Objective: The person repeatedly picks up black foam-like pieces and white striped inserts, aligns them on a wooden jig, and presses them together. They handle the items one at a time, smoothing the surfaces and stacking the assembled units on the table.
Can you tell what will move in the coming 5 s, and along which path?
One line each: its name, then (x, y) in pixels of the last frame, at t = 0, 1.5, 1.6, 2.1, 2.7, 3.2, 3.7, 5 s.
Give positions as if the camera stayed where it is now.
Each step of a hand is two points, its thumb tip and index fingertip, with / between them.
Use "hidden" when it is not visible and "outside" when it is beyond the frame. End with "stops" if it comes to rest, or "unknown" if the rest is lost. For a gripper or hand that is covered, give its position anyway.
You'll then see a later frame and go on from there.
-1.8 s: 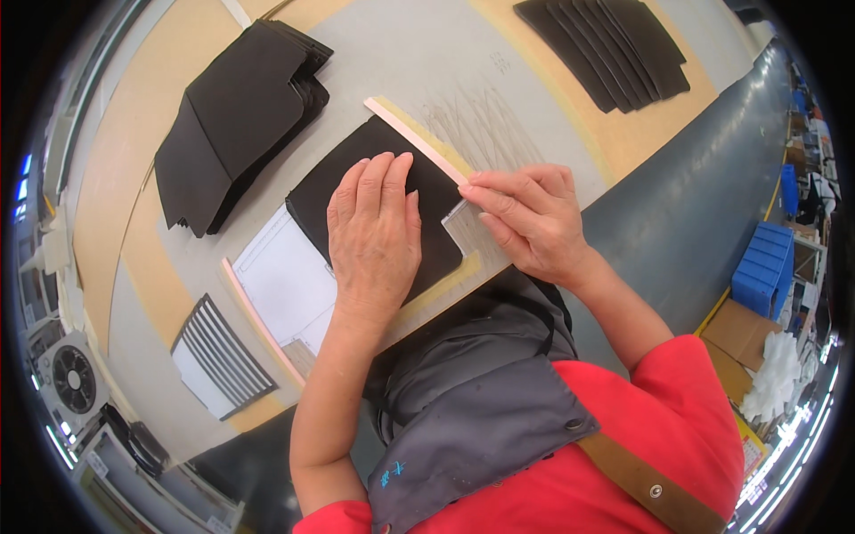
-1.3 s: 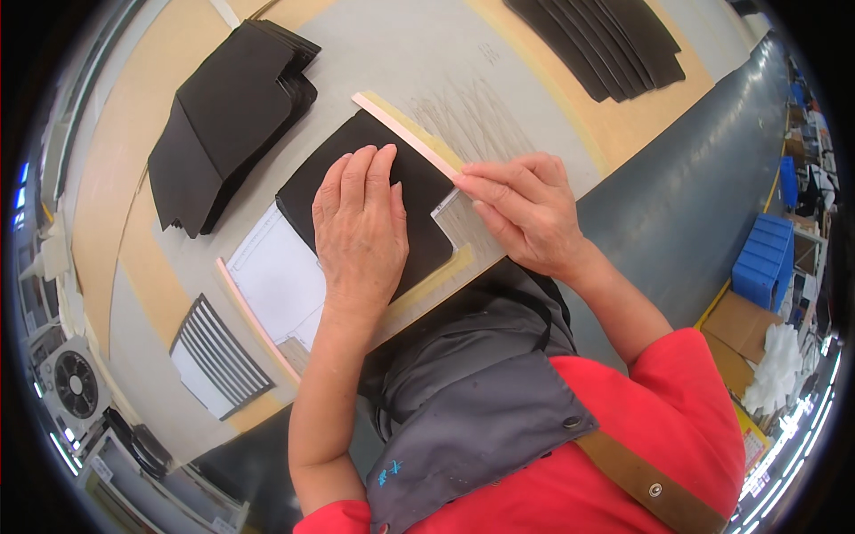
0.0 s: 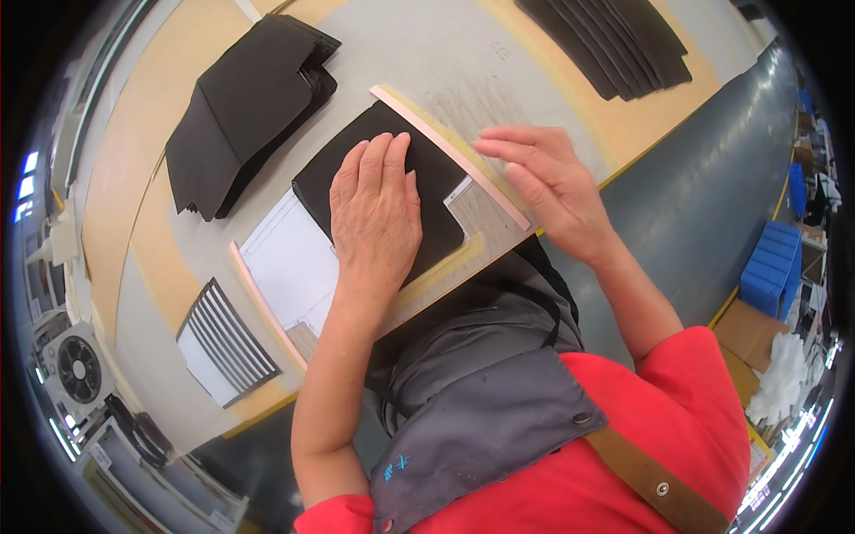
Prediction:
black panel with white backing: (208, 358) (202, 370) (202, 366) (207, 367) (156, 439) (214, 349) (286, 385) (288, 269)
left hand: (404, 176)/(403, 136) (240, 388)/(214, 365) (237, 390)/(212, 363) (235, 388)/(220, 376) (161, 459)/(150, 455) (251, 343)/(238, 320) (308, 354)/(277, 325) (269, 288)/(265, 269)
right hand: (504, 175)/(484, 150) (265, 500)/(257, 502) outside (263, 391)/(232, 408) (177, 393)/(122, 401) (264, 301)/(263, 283) (358, 312)/(332, 283) (437, 283)/(404, 227)

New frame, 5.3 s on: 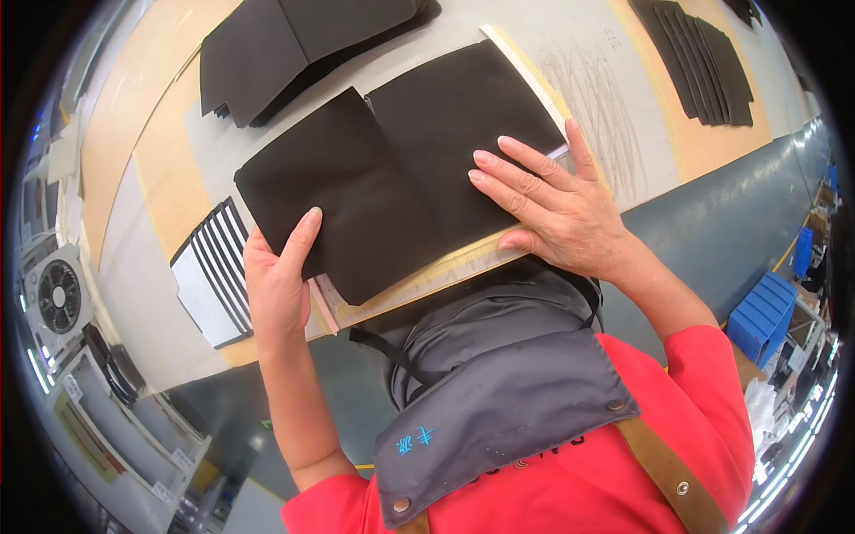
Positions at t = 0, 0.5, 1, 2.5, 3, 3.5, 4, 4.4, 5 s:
black panel with white backing: (342, 195) (344, 196) (348, 195) (333, 195) (332, 197) (327, 196) (325, 197) (334, 204) (337, 206)
left hand: (312, 215)/(306, 193) (314, 207)/(311, 190) (320, 209)/(311, 189) (329, 201)/(328, 183) (336, 206)/(334, 189) (336, 210)/(337, 195) (335, 212)/(332, 192) (316, 230)/(306, 205) (323, 228)/(306, 212)

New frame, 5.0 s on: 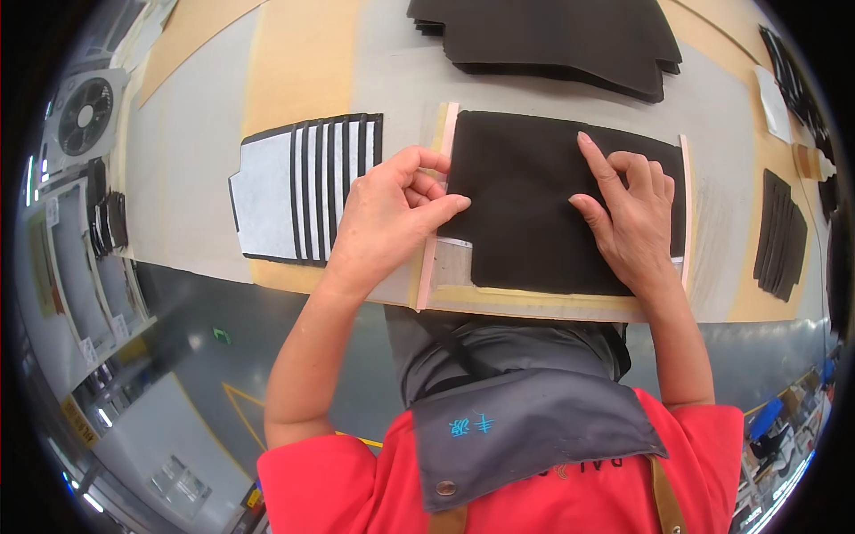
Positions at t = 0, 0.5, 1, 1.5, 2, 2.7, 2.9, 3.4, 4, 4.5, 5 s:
left hand: (458, 202)/(445, 176) (462, 202)/(445, 174) (464, 204)/(446, 174) (465, 203)/(447, 172) (458, 210)/(451, 195) (445, 232)/(460, 200) (458, 212)/(478, 172) (497, 189)/(522, 155) (522, 189)/(549, 154) (534, 288)/(557, 271) (537, 283)/(555, 263)

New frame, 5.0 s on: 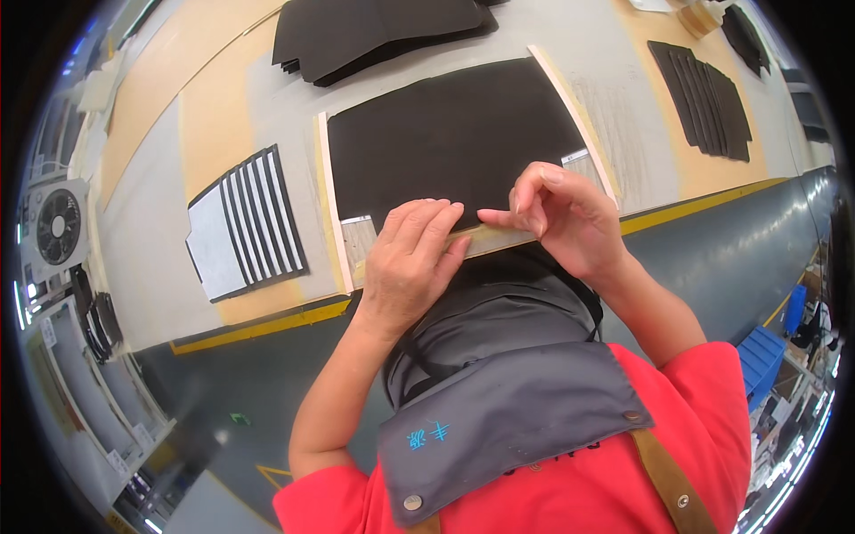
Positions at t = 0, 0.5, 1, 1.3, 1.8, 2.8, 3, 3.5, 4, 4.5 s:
black panel with white backing: (393, 160) (397, 156) (393, 149) (391, 140) (399, 152) (395, 166) stops
left hand: (458, 237)/(458, 208) (449, 222)/(457, 206) (416, 202)/(417, 192) (380, 187)/(386, 175) (453, 227)/(459, 213) (474, 251)/(478, 218) (473, 253)/(475, 216) (434, 143)/(440, 106) (448, 150)/(450, 108) (433, 152)/(441, 110)
right hand: (550, 170)/(525, 204) (529, 197)/(506, 199) (514, 222)/(493, 201) (513, 224)/(492, 202) (510, 222)/(494, 202) (520, 221)/(498, 199) (526, 214)/(504, 185) (502, 172)/(480, 140) (505, 172)/(479, 137) (514, 166)/(499, 121)

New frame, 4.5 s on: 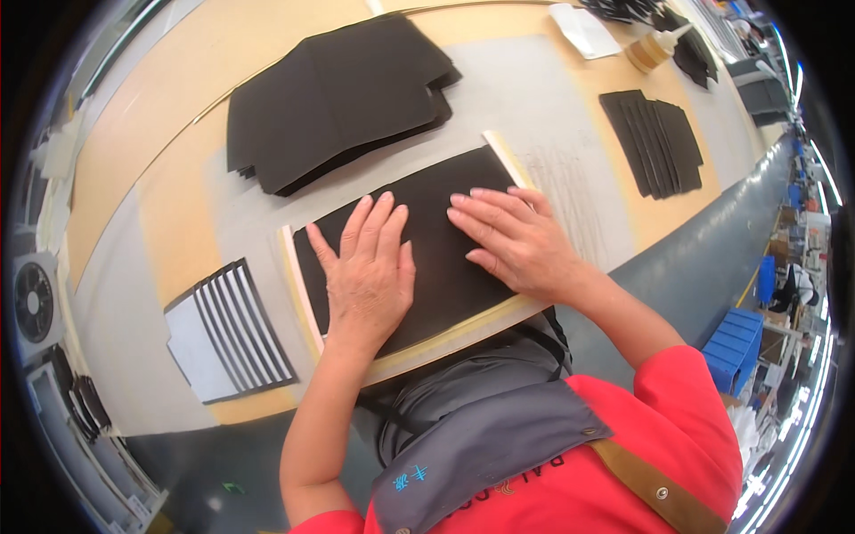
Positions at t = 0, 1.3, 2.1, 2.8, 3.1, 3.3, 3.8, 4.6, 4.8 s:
black notched panel: (468, 220) (468, 220) (468, 220) (468, 220) (468, 220) (468, 220) (470, 207) (411, 69) (381, 64)
black panel with white backing: (367, 274) (367, 274) (367, 274) (367, 274) (367, 274) (367, 274) (367, 274) (266, 122) (276, 113)
left hand: (397, 249)/(400, 208) (452, 341)/(440, 303) (473, 363)/(462, 311) (394, 218)/(387, 174) (410, 218)/(384, 172) (415, 240)/(375, 190) (406, 237)/(366, 188) (264, 155)/(260, 144) (257, 126)/(239, 122)
right hand: (475, 254)/(458, 214) (476, 314)/(445, 272) (409, 237)/(380, 185) (449, 301)/(407, 265) (488, 353)/(446, 314) (490, 208)/(466, 167) (465, 148)/(471, 133) (444, 23)/(436, 20) (395, 28)/(399, 22)

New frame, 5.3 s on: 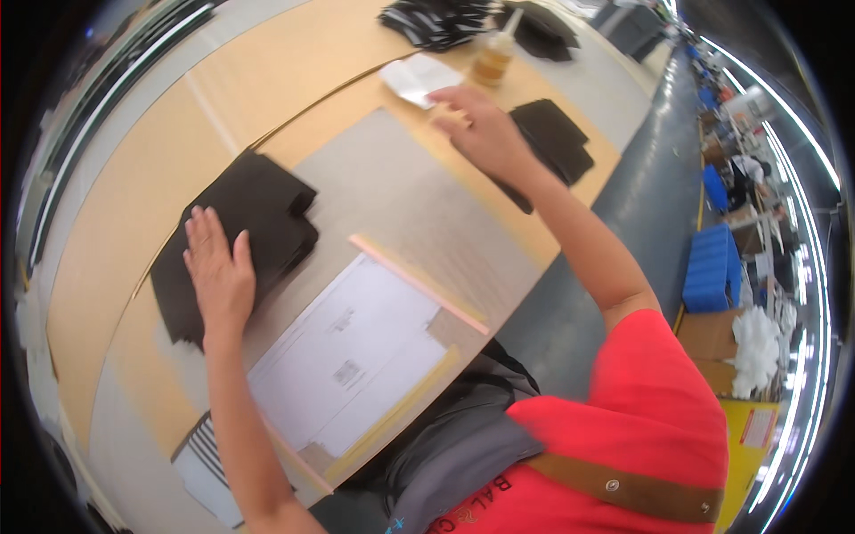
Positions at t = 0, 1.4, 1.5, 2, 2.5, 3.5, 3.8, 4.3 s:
black notched panel: (554, 136) (544, 135) (549, 130) (598, 107) (365, 335) (368, 324) stops
right hand: (435, 122)/(432, 99) (574, 125)/(580, 124) (584, 123)/(584, 120) (659, 104)/(655, 91) (411, 291)/(400, 266) (470, 302)/(456, 286) (449, 329)/(430, 314) (445, 330)/(430, 311)

